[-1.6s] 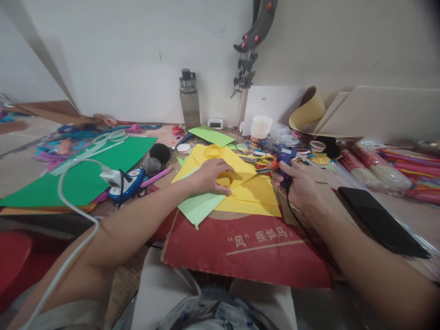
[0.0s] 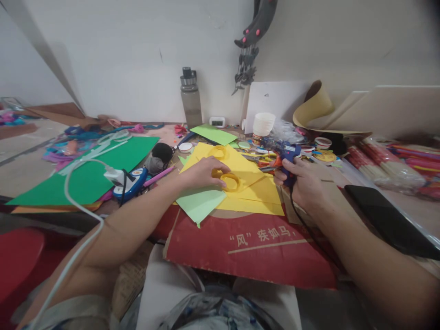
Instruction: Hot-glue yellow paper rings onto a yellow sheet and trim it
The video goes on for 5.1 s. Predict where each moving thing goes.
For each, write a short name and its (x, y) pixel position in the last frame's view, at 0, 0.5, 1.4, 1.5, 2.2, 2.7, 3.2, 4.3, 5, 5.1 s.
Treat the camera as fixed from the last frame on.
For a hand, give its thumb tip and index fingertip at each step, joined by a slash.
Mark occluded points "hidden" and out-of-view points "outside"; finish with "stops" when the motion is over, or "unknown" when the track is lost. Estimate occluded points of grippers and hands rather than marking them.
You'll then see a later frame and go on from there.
yellow paper ring: (230, 182) (235, 183) (242, 180) stops
yellow paper ring: hidden hidden hidden hidden (208, 171) (210, 169) (214, 170) (217, 170) stops
left hand: (226, 186)/(229, 174) (225, 176)/(227, 177) (233, 183)/(230, 181) (233, 183)/(231, 181) (207, 183)/(215, 167) (210, 176)/(213, 173) (212, 173)/(212, 173) (221, 178)/(224, 165) (223, 177)/(222, 164) (224, 178)/(223, 164)

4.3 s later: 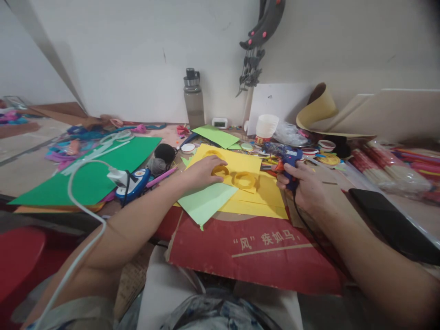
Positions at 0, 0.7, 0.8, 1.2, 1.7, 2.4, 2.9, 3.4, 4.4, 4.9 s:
yellow paper ring: (220, 171) (221, 171) (222, 171) (223, 173) (224, 173) (220, 160) (220, 163) (222, 166) (219, 171) (220, 172)
left hand: (224, 179)/(227, 166) (225, 179)/(225, 165) (227, 179)/(225, 165) (227, 180)/(228, 166) (231, 177)/(226, 169) (223, 163)/(220, 171) (223, 166)/(224, 169) (223, 171)/(223, 176) (223, 183)/(228, 170) (225, 179)/(229, 169)

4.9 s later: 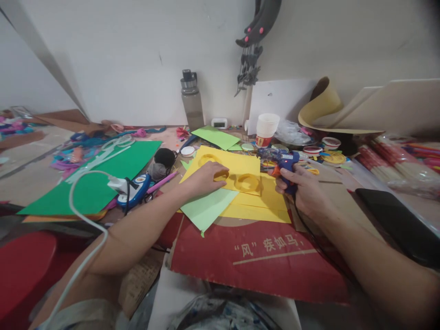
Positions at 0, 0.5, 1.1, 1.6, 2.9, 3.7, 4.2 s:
blue hot glue gun: (285, 165) (279, 162) (268, 155) (296, 48) (263, 153) (258, 155) (256, 157)
left hand: (225, 183)/(229, 172) (225, 182)/(229, 170) (232, 187)/(227, 169) (224, 179)/(223, 171) (204, 160)/(200, 164) (221, 178)/(223, 168) (216, 177)/(218, 165)
right hand: (278, 170)/(286, 170) (273, 173)/(280, 168) (262, 166)/(272, 159) (280, 78)/(298, 67) (256, 163)/(265, 158) (252, 165)/(260, 161) (251, 166)/(259, 162)

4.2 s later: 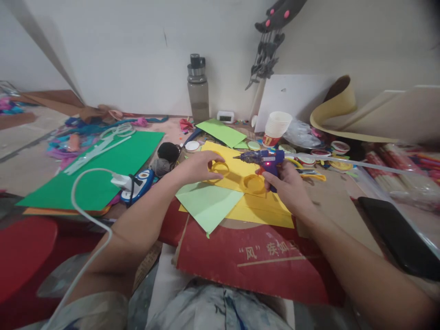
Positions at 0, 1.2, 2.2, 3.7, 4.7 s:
blue hot glue gun: (267, 160) (281, 153) (266, 169) (262, 171) (250, 175)
yellow paper ring: (219, 170) (231, 178) (232, 179) (229, 177) (228, 176)
left hand: (222, 177)/(224, 164) (232, 187)/(235, 167) (238, 190)/(234, 177) (233, 187)/(231, 173) (233, 187)/(230, 176)
right hand: (261, 170)/(268, 166) (273, 165)/(281, 158) (264, 180)/(268, 174) (260, 181)/(264, 176) (250, 183)/(247, 176)

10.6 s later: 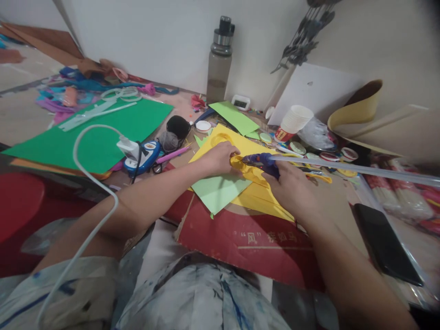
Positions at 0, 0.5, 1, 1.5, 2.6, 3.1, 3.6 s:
left hand: (242, 176)/(240, 157) (239, 176)/(237, 161) (238, 174)/(236, 160) (238, 175)/(236, 163) (233, 170)/(235, 157) (231, 168)/(235, 162) (228, 167)/(234, 161)

